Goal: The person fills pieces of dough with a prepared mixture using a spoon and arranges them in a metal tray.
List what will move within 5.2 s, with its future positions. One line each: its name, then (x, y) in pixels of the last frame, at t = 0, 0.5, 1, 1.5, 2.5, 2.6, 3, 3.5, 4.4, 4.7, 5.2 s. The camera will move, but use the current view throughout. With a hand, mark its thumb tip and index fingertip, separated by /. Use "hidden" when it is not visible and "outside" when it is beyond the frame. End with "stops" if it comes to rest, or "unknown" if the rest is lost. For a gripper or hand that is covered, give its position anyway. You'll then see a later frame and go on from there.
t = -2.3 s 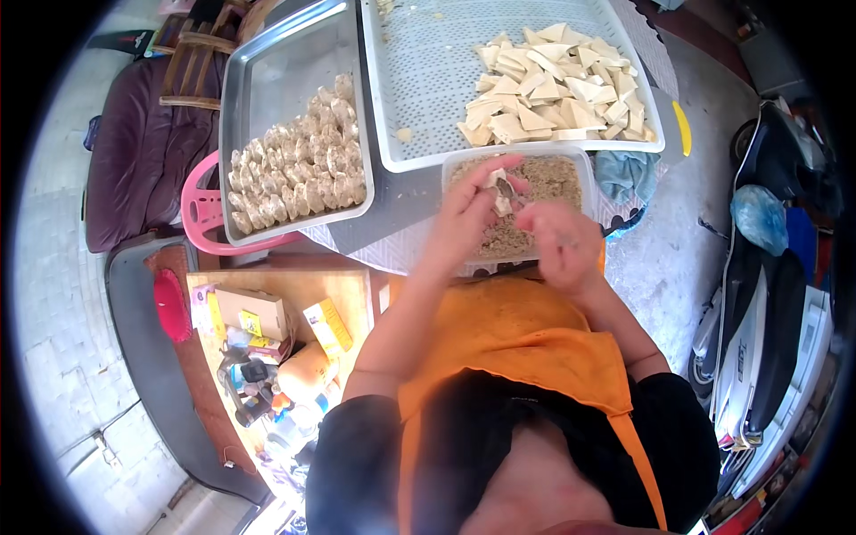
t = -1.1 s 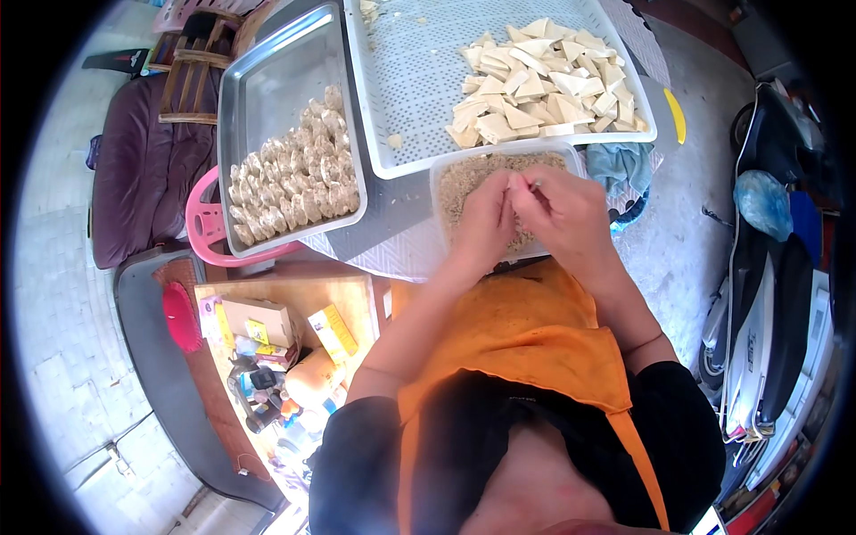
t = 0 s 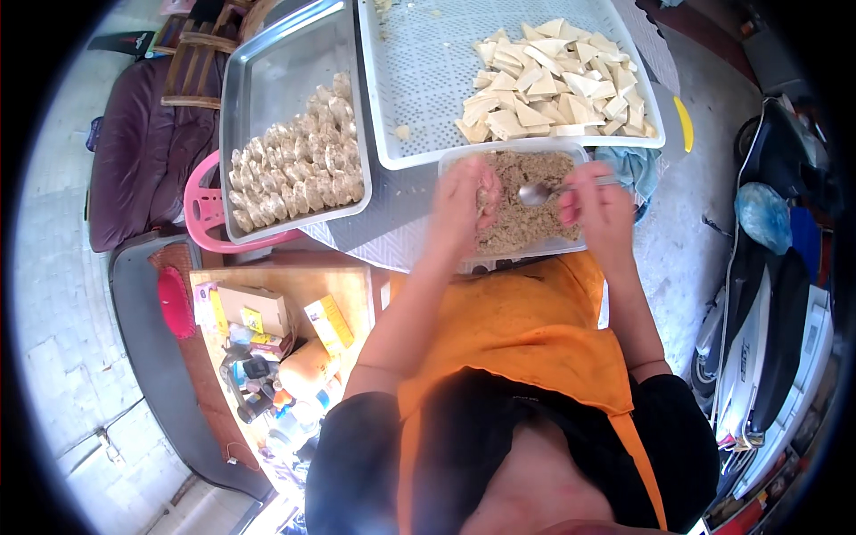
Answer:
metal spoon: (564, 189) (574, 186) (596, 198) (588, 184) (566, 192) (561, 191) (557, 193) (567, 192) (546, 190) (567, 187) (554, 191)
triangular dough piece: (483, 198) (484, 195) (500, 199) (495, 188) (508, 184) (505, 185) (510, 190) (497, 190) (490, 184) (490, 191) (281, 82)
left hand: (467, 157)/(492, 169) (480, 159)/(498, 172) (502, 172)/(511, 186) (475, 154)/(511, 169) (499, 152)/(513, 180) (502, 158)/(514, 190) (503, 164)/(516, 201) (497, 159)/(513, 169) (462, 148)/(501, 157) (483, 156)/(503, 195) (286, 75)/(286, 72)
right hand: (580, 174)/(566, 184) (603, 165)/(586, 176) (619, 192)/(603, 197) (621, 175)/(603, 177) (583, 183)/(573, 190) (577, 184)/(568, 192) (569, 185)/(564, 193) (582, 181)/(569, 187) (571, 176)/(556, 184) (582, 177)/(574, 186) (559, 185)/(558, 191)

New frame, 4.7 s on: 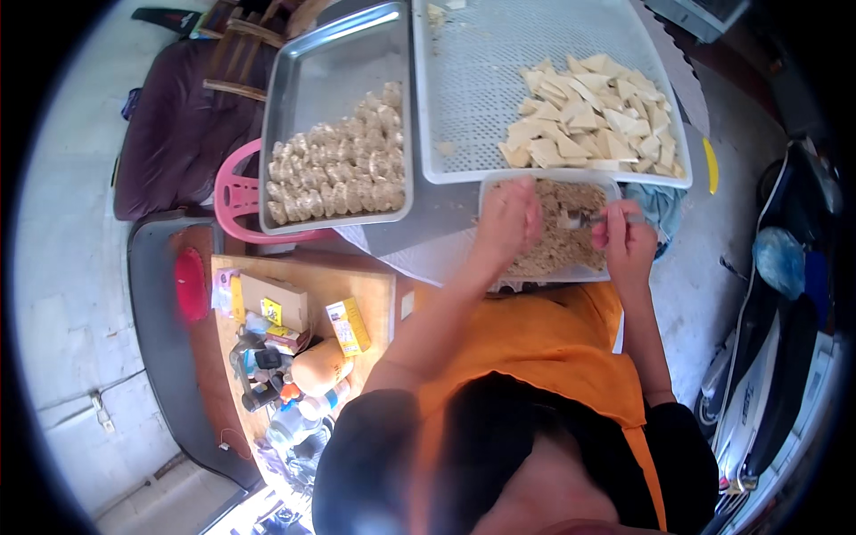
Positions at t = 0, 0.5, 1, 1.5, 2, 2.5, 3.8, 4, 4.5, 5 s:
metal spoon: (597, 218) (585, 221) (589, 226) (586, 223) (589, 224) (575, 222) (588, 212) (588, 221) (616, 224) (615, 220)
triangular dough piece: (526, 214) (329, 82) (343, 117) hidden hidden hidden hidden hidden hidden hidden
triangular dough piece: hidden hidden hidden hidden (482, 83) (507, 186) (521, 203) (540, 207) (532, 214) (539, 217)
left hand: (523, 180)/(538, 219) (335, 76)/(335, 73) (354, 98)/(357, 104) (472, 62)/(479, 54) (483, 99)/(488, 76) (512, 194)/(520, 162) (522, 213)/(541, 195) (536, 219)/(555, 202) (533, 206)/(545, 199) (539, 201)/(550, 205)
right hand: (612, 209)/(603, 218) (590, 216)/(588, 221) (591, 218)/(590, 223) (586, 220)/(587, 223) (584, 221)/(585, 222) (587, 230)/(581, 226) (611, 203)/(594, 204) (596, 216)/(589, 217) (625, 217)/(620, 222) (644, 212)/(630, 216)

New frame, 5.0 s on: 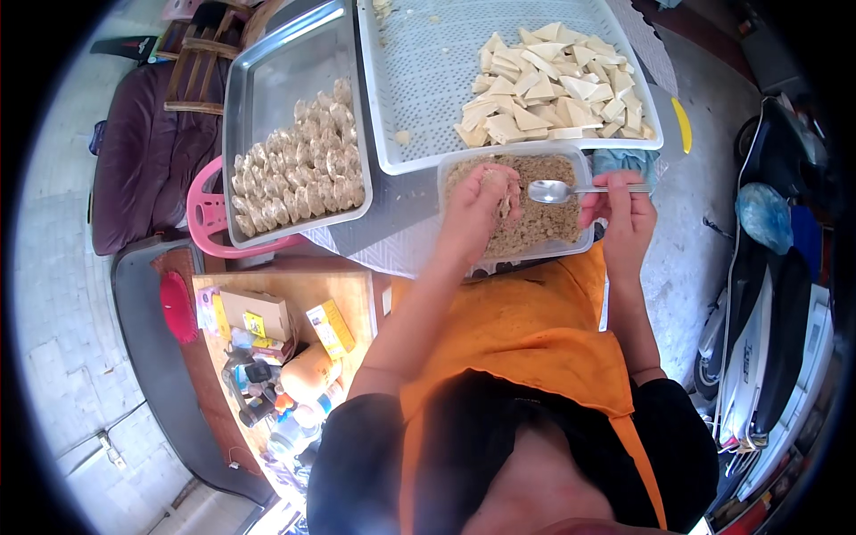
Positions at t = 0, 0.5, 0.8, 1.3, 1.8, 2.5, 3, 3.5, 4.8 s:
metal spoon: (584, 190) (544, 180) (576, 184) (557, 195) (552, 195) (546, 202) (582, 182) (539, 204) (552, 197)
triangular dough piece: (504, 195) (500, 195) (491, 194) (503, 200) (506, 204) (506, 191) (500, 196) (487, 205) (496, 205)
left hand: (503, 179)/(515, 182) (476, 157)/(513, 175) (477, 158)/(496, 193) (501, 167)/(514, 199) (501, 173)/(509, 206) (498, 168)/(509, 164) (508, 180)/(515, 173) (476, 164)/(488, 201) (482, 165)/(500, 207)
right hand: (615, 178)/(600, 184) (572, 170)/(553, 176) (601, 175)/(585, 177) (567, 186)/(560, 192) (566, 187)/(558, 191) (564, 189)/(551, 195) (606, 171)/(590, 174) (548, 191)/(538, 205) (562, 191)/(558, 194)

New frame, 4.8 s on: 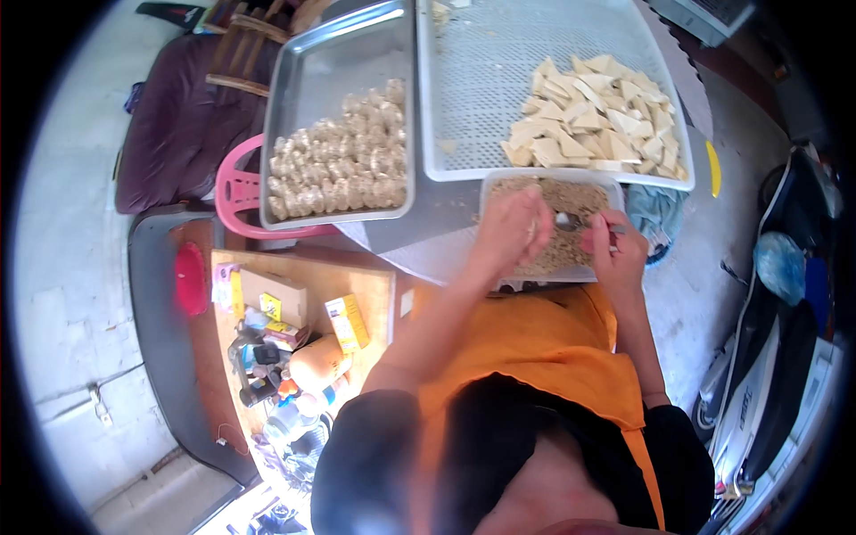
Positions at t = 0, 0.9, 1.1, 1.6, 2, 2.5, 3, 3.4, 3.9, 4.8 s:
metal spoon: (586, 225) (583, 227) (586, 229) (582, 227) (581, 228) (599, 217) (611, 212) (606, 223) (599, 237) (548, 206)
triangular dough piece: (534, 225) (337, 109) (341, 111) hidden hidden hidden hidden hidden hidden hidden
triangular dough piece: hidden hidden hidden hidden (502, 93) (500, 162) (533, 193) (505, 187) (523, 201) (517, 201)
left hand: (525, 185)/(536, 228) (340, 92)/(341, 101) (341, 79)/(344, 98) (530, 81)/(542, 66) (491, 102)/(491, 92) (498, 155)/(513, 140) (542, 199)/(537, 172) (516, 183)/(518, 165) (526, 205)/(534, 174) (523, 203)/(532, 181)
right hand: (596, 220)/(592, 222) (590, 225)/(589, 229) (590, 225)/(590, 229) (585, 225)/(587, 226) (583, 225)/(585, 227) (613, 213)/(602, 214) (639, 207)/(622, 209) (564, 238)/(558, 232) (608, 237)/(601, 236) (561, 205)/(555, 212)

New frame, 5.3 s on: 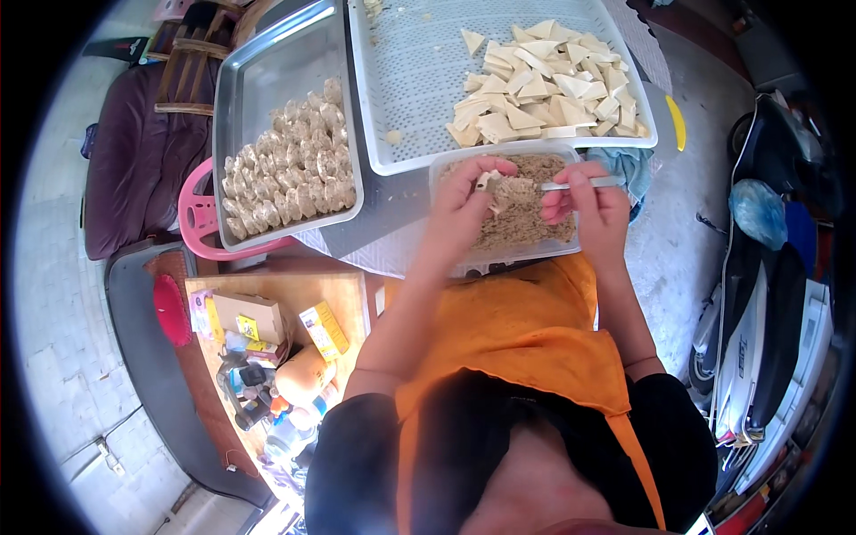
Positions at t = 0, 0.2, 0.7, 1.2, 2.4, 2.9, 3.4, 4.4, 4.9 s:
metal spoon: (551, 187) (550, 200) (584, 177) (525, 201) (546, 186) (572, 184) (548, 196) (576, 183) (555, 184)
left hand: (487, 197)/(506, 173) (506, 196)/(520, 174) (491, 178)/(503, 173) (479, 168)/(490, 169) (453, 157)/(500, 173) (487, 159)/(501, 197) (489, 165)/(501, 210) (470, 154)/(482, 188) (438, 150)/(496, 158)
right hand: (573, 176)/(556, 182) (541, 193)/(538, 193) (598, 165)/(589, 173) (530, 187)/(519, 200) (566, 180)/(549, 181) (590, 179)/(577, 180) (559, 188)/(552, 192) (603, 178)/(589, 178) (585, 179)/(570, 179)

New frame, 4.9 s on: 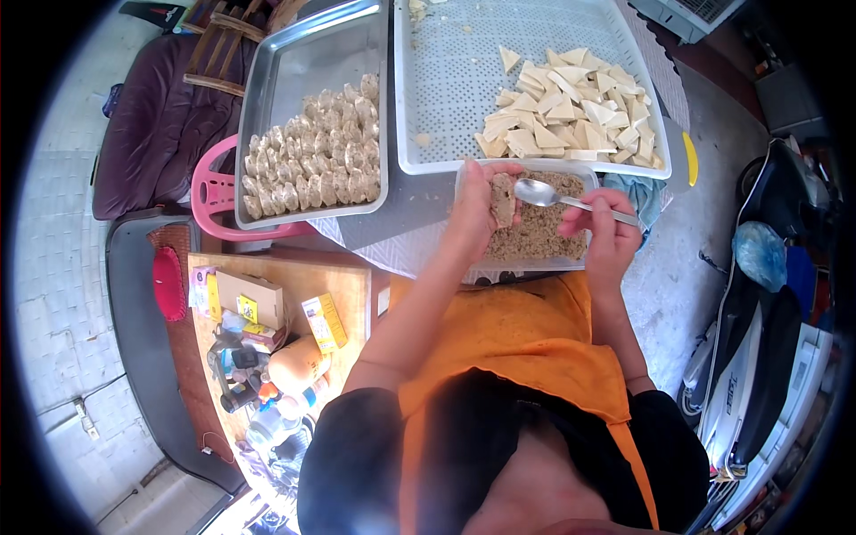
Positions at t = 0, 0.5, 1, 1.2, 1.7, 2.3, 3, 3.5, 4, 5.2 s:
metal spoon: (572, 202) (568, 216) (557, 215) (558, 215) (558, 218) (558, 216) (551, 210) (532, 220) (522, 202) (580, 212)
triangular dough piece: (502, 201) (500, 202) (401, 104) (307, 67) (298, 114) hidden hidden hidden hidden hidden
triangular dough piece: (508, 58) (508, 58) (508, 58) (508, 58) (508, 58) (501, 99) (486, 173) (516, 200) (487, 189) (509, 197)
left hand: (465, 157)/(518, 172) (464, 159)/(514, 179) (390, 81)/(403, 91) (317, 63)/(318, 58) (303, 86)/(306, 100) (506, 69)/(521, 63) (486, 173)/(494, 150) (508, 197)/(528, 180) (487, 186)/(494, 175) (512, 185)/(517, 188)
right hand: (600, 201)/(586, 199) (587, 208)/(573, 207) (565, 214)/(560, 214) (568, 214)/(563, 213) (568, 217)/(563, 217) (562, 216)/(560, 215) (563, 224)/(559, 219) (535, 233)/(533, 221) (522, 199)/(515, 203) (594, 198)/(588, 205)

